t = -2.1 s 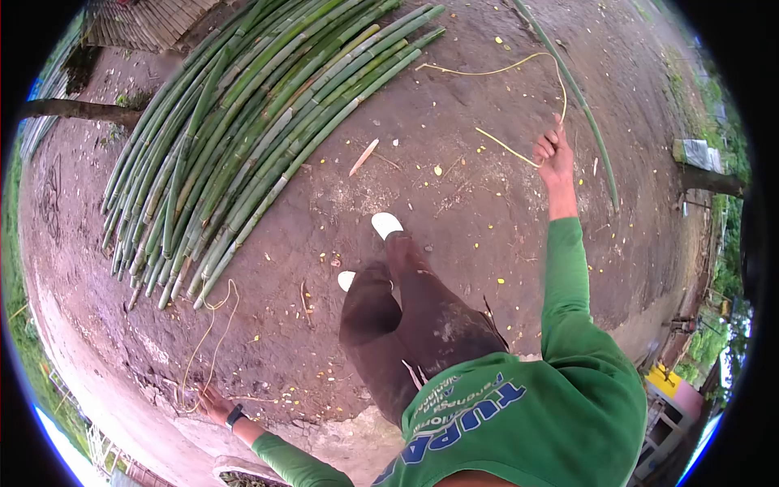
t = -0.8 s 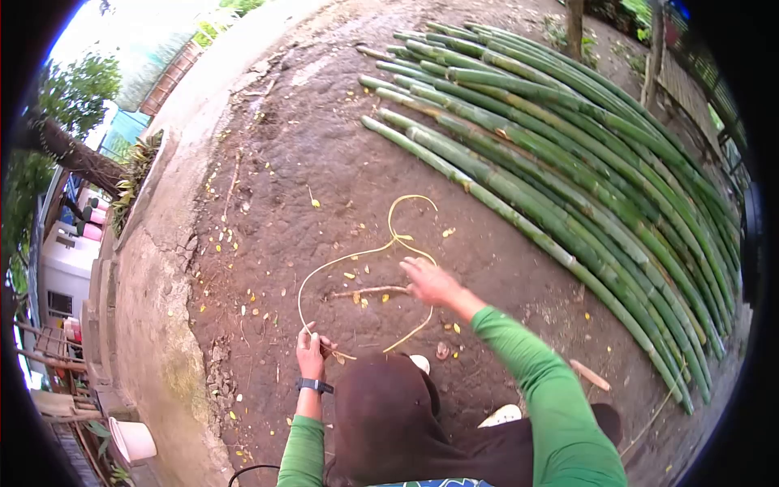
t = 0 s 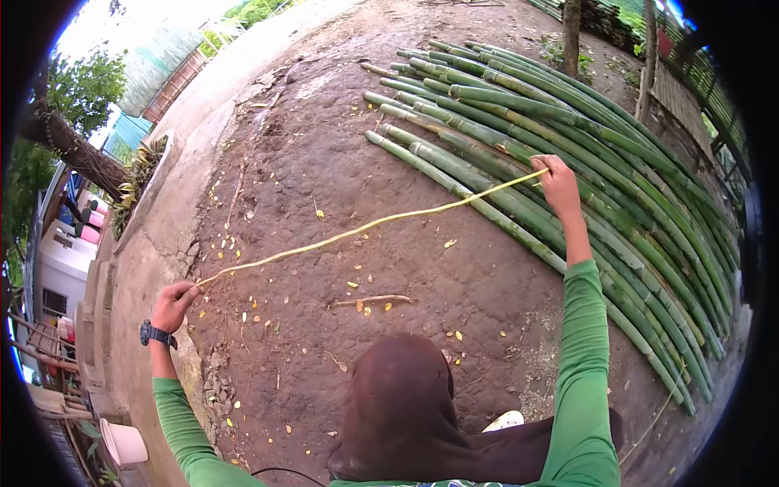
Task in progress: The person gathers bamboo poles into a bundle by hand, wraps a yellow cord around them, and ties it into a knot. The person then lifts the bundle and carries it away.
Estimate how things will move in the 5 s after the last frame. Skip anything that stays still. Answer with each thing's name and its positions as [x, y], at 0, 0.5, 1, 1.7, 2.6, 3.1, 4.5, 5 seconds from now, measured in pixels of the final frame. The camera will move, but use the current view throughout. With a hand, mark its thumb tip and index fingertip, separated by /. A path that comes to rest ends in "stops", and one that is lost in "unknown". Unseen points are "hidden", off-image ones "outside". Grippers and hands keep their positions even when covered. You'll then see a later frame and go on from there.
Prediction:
yellow cord: [371, 224] [329, 237] [330, 250] [370, 252] [401, 250] [419, 242] [420, 253] [420, 253]
thick dark green bamboo pole: [536, 222] [536, 222] [536, 222] [536, 222] [536, 222] [577, 216] [567, 226] [571, 315]
left hand: [197, 289]/[200, 290] [236, 307]/[235, 302] [278, 283]/[280, 277] [283, 292]/[282, 288] [359, 254]/[352, 240] [402, 241]/[392, 228] [397, 258]/[391, 232] [457, 243]/[479, 224]
right hand: [540, 157]/[536, 154] [448, 141]/[444, 111] [562, 293]/[563, 286] [581, 286]/[593, 271] [595, 304]/[614, 275] [594, 303]/[610, 272] [597, 294]/[605, 271] [582, 333]/[593, 309]

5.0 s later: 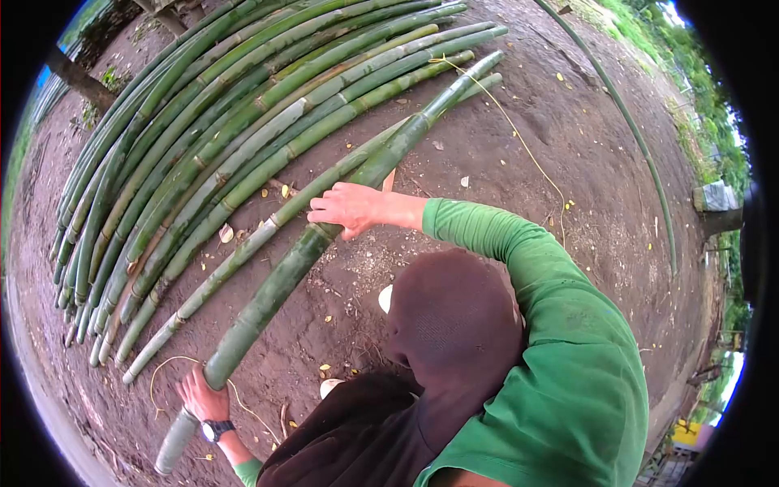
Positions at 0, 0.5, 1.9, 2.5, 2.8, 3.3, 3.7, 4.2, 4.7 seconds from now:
yellow cord: [250, 412] [250, 412] [250, 412] [199, 366] [221, 393] [201, 360] stops
thick dark green bamboo pole: [319, 237] [344, 247] [338, 315] [328, 331] [324, 339] [335, 325] [334, 323] [339, 306] [341, 301]
thin pale mottled bamboo pole: [286, 214] [286, 214] [286, 214] [286, 214] [286, 214] [286, 214] [288, 210] [255, 129] [230, 13]
left hand: [219, 382]/[196, 357] [252, 401]/[233, 391] [282, 384]/[263, 373] [213, 364]/[205, 367] [191, 360]/[179, 356] [239, 343]/[226, 341] [298, 362]/[274, 352] stops
right hand: [345, 233]/[315, 216] [371, 253]/[339, 243] [401, 273]/[373, 259] [393, 281]/[366, 266] [391, 281]/[363, 267] [362, 273]/[353, 252] [295, 216]/[274, 202] [273, 128]/[236, 124] [228, 39]/[188, 23]

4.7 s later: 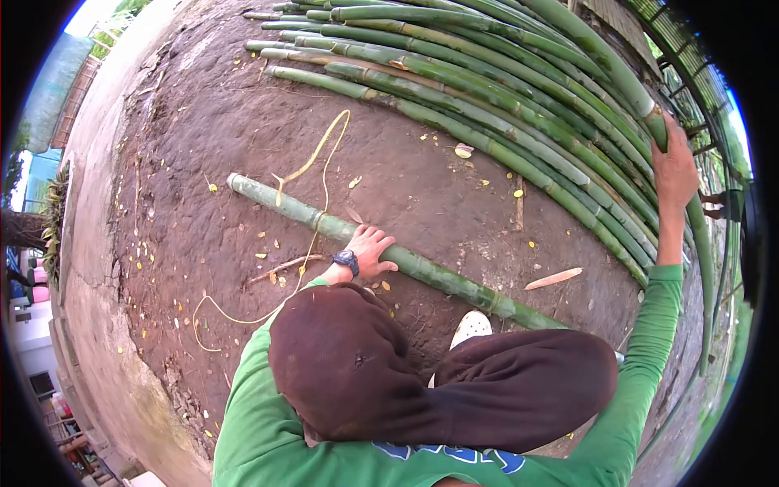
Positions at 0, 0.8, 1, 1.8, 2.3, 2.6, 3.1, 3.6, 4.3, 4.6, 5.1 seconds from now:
thick dark green bamboo pole: [438, 278] [445, 239] [418, 217] [519, 191] stops
thin pale mottled bamboo pole: [645, 107] [512, 245] [503, 252] [489, 279] [507, 264] [511, 246] [513, 206] stops
bright green bamboo pole: [542, 122] [542, 122] [542, 122] [542, 122] [542, 122] [542, 122] [542, 122] [542, 122] [542, 122] [539, 133] [533, 181]
left hand: [394, 265]/[393, 238] [388, 210]/[377, 184] [389, 209]/[378, 180] [384, 233]/[386, 212] [378, 209]/[385, 182] [388, 190]/[386, 169] [387, 204]/[385, 184] [383, 211]/[382, 198] [433, 228]/[433, 214] [436, 235]/[436, 222] [413, 158]/[428, 122]
right hand: [656, 139]/[663, 110] [554, 281]/[557, 257] [549, 291]/[552, 268] [534, 305]/[535, 287] [552, 292]/[562, 278] [559, 285]/[572, 278] [523, 276]/[533, 268] [557, 240]/[565, 232] [581, 153]/[583, 135] [580, 151]/[579, 139] [586, 194]/[581, 179]

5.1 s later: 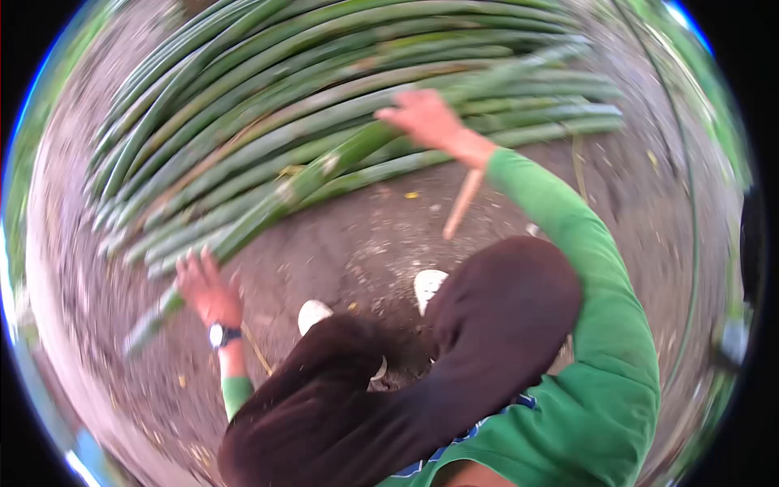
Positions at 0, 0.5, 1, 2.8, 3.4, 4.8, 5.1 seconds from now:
bright green bamboo pole: [353, 149] [402, 209] [373, 229] [373, 211] stops
tan and pale green bamboo pole: [339, 95] [339, 95] [339, 95] [339, 95] [331, 86] [354, 237] [372, 252]
left hand: [230, 276]/[204, 249] [241, 301]/[233, 276] [236, 285]/[222, 271] [198, 242]/[193, 243] [263, 198]/[256, 187] [302, 255]/[302, 231] [364, 251]/[365, 232]
right hand: [403, 116]/[383, 110] [413, 221]/[388, 213] [380, 237]/[358, 226] [383, 98]/[384, 72] [373, 98]/[381, 69] [500, 191]/[494, 167] [542, 196]/[536, 176]

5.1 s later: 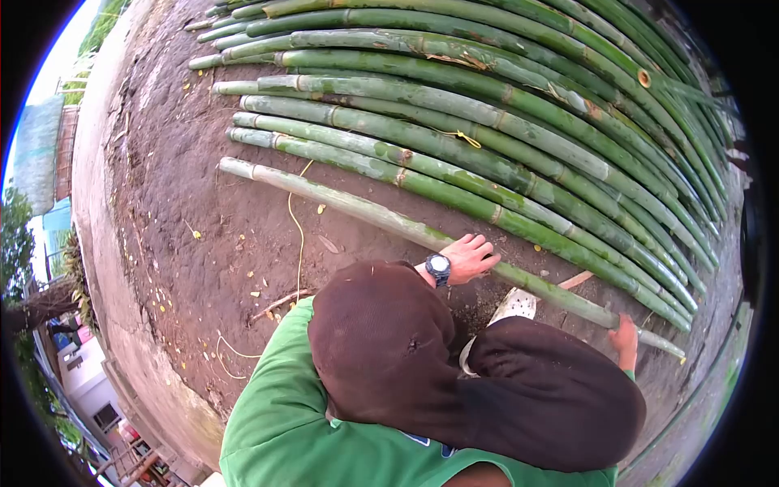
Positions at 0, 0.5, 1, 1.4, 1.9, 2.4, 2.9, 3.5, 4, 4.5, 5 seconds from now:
tan and pale green bamboo pole: [456, 250] [467, 227] stops
glossy green bamboo pole: hidden [597, 93] [539, 116] [551, 128] [565, 185] [432, 266] [459, 249] stops
gray-green bamboo pole: [499, 119] [499, 119] [499, 119] [499, 119] [499, 119] [499, 119] [499, 119] [536, 141] [511, 201] [431, 273] [451, 269]
left hand: [477, 269]/[493, 256] [473, 126]/[482, 101] [465, 96]/[472, 73] [471, 118]/[485, 85] [398, 153]/[418, 123] [306, 230]/[314, 204] [294, 198]/[295, 173] [370, 138]/[381, 108] [379, 154]/[398, 126] [361, 261]/[369, 231] [375, 216]/[374, 200]
right hand: [610, 329]/[619, 311] [629, 202]/[642, 174] [624, 180]/[634, 147] [626, 178]/[629, 162] [601, 217]/[611, 195] [483, 298]/[486, 271] [510, 281]/[516, 262] [615, 190]/[616, 168] [584, 252]/[596, 228] [547, 328]/[551, 302] [552, 311]/[558, 293]

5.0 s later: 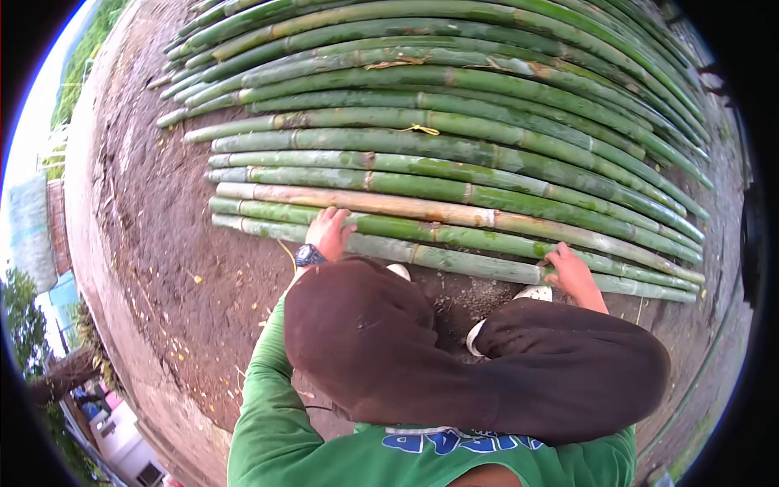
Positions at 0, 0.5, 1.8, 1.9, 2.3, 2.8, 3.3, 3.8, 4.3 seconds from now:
gray-green bamboo pole: [444, 259] [504, 272] [460, 261] [460, 261] [460, 261] [460, 261] [460, 261] [460, 261] hidden
bamboo pole with peeling husk: [481, 61] [481, 62] [434, 274] [458, 289] [448, 279] [464, 284] stops
thick green bamboo pole: [481, 82] [481, 82] [481, 82] [481, 82] [481, 82] [481, 82] [494, 78] [479, 168] [464, 250]
left hand: [352, 224]/[348, 209] [378, 85]/[387, 41] [288, 261]/[296, 242] [294, 267]/[303, 248] [303, 253]/[311, 232] [408, 266]/[408, 240] [438, 303]/[438, 301] [471, 286]/[454, 261] [437, 266]/[421, 236]
right hand: [549, 275]/[550, 256] [551, 292]/[558, 275] [570, 296]/[569, 272] [563, 311]/[563, 287] [565, 303]/[572, 287] [578, 134]/[576, 112] [557, 106]/[550, 80] [561, 210]/[548, 171] [528, 275]/[523, 246]

